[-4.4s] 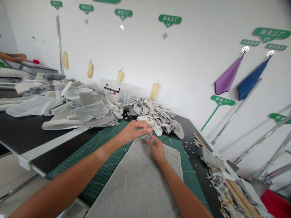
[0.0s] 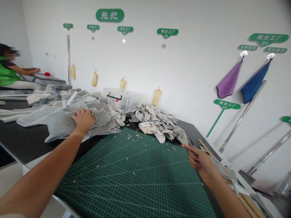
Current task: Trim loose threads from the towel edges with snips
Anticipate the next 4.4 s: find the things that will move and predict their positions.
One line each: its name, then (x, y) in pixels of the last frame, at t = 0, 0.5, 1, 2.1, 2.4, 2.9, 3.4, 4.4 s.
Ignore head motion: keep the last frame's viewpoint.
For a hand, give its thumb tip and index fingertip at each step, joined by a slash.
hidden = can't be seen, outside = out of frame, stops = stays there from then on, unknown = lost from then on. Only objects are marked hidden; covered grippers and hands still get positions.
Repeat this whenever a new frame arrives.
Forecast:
gray towel: (66, 124) (69, 122) (74, 121) (71, 122) stops
gray towel: hidden hidden hidden hidden (132, 113) (145, 110) (150, 177) (158, 168)
blue thread snips: (192, 145) (186, 146) (177, 148) (172, 152) (172, 154) (173, 151) (174, 156) (190, 149)
left hand: (96, 115)/(92, 116) (93, 118)/(92, 116) (103, 116)/(100, 115) unknown
right hand: (187, 145)/(183, 147) (181, 144)/(179, 147) (173, 145)/(171, 150) (169, 152)/(166, 159) (168, 153)/(166, 159) (171, 151)/(168, 156) (171, 155)/(165, 156) (179, 145)/(177, 146)

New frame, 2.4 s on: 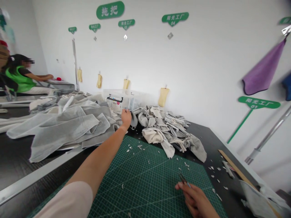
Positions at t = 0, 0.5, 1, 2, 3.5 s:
gray towel: (132, 119) (145, 120) outside outside (177, 207)
blue thread snips: (185, 182) (188, 183) (193, 210) outside (232, 198)
left hand: (128, 110)/(128, 111) (142, 100)/(142, 103) (166, 211)/(166, 200) (156, 192)/(149, 199) (149, 157)/(153, 153)
right hand: (180, 181)/(177, 189) (185, 185)/(180, 188) (188, 210)/(176, 200) (208, 212)/(199, 202) (220, 191)/(215, 188)

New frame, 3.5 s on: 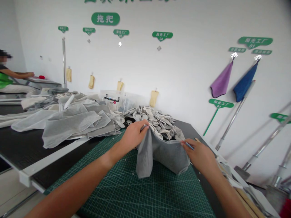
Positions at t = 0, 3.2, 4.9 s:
gray towel: (163, 153) (155, 182) (166, 187)
blue thread snips: (189, 145) (156, 156) (145, 156)
left hand: (147, 128)/(149, 127) (139, 145)/(140, 145) (142, 156)/(144, 154)
right hand: (183, 143)/(183, 145) (152, 156)/(151, 157) (147, 157)/(149, 161)

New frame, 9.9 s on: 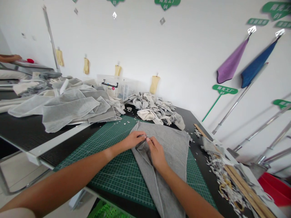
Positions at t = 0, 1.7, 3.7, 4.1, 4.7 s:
gray towel: (167, 162) (158, 160) (155, 144) (154, 140) (155, 140)
blue thread snips: (148, 139) (153, 137) (167, 140) (166, 142) (165, 146)
left hand: (146, 137)/(146, 141) (135, 121)/(136, 122) (153, 136)/(155, 138) (156, 142)/(153, 146) (154, 143)/(150, 147)
right hand: (149, 139)/(149, 146) (152, 138)/(153, 146) (162, 141)/(162, 142) unknown

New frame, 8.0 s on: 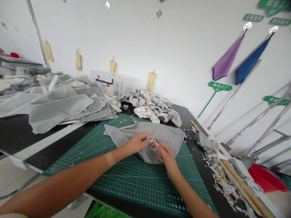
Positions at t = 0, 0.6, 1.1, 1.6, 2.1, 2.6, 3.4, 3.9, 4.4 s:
gray towel: (153, 136) (154, 135) (154, 135) (154, 136) (155, 135) (155, 136) (154, 136) (143, 153) (144, 161)
blue thread snips: (157, 142) hidden hidden (154, 142) (155, 143) (154, 142) hidden hidden (164, 151)
left hand: (153, 140)/(153, 142) (152, 139)/(153, 140) (154, 142)/(154, 144) (154, 142)/(154, 146) (155, 143)/(154, 147) (154, 143)/(154, 146) (156, 144)/(156, 147) (137, 127)/(136, 125) (138, 134)/(133, 140)

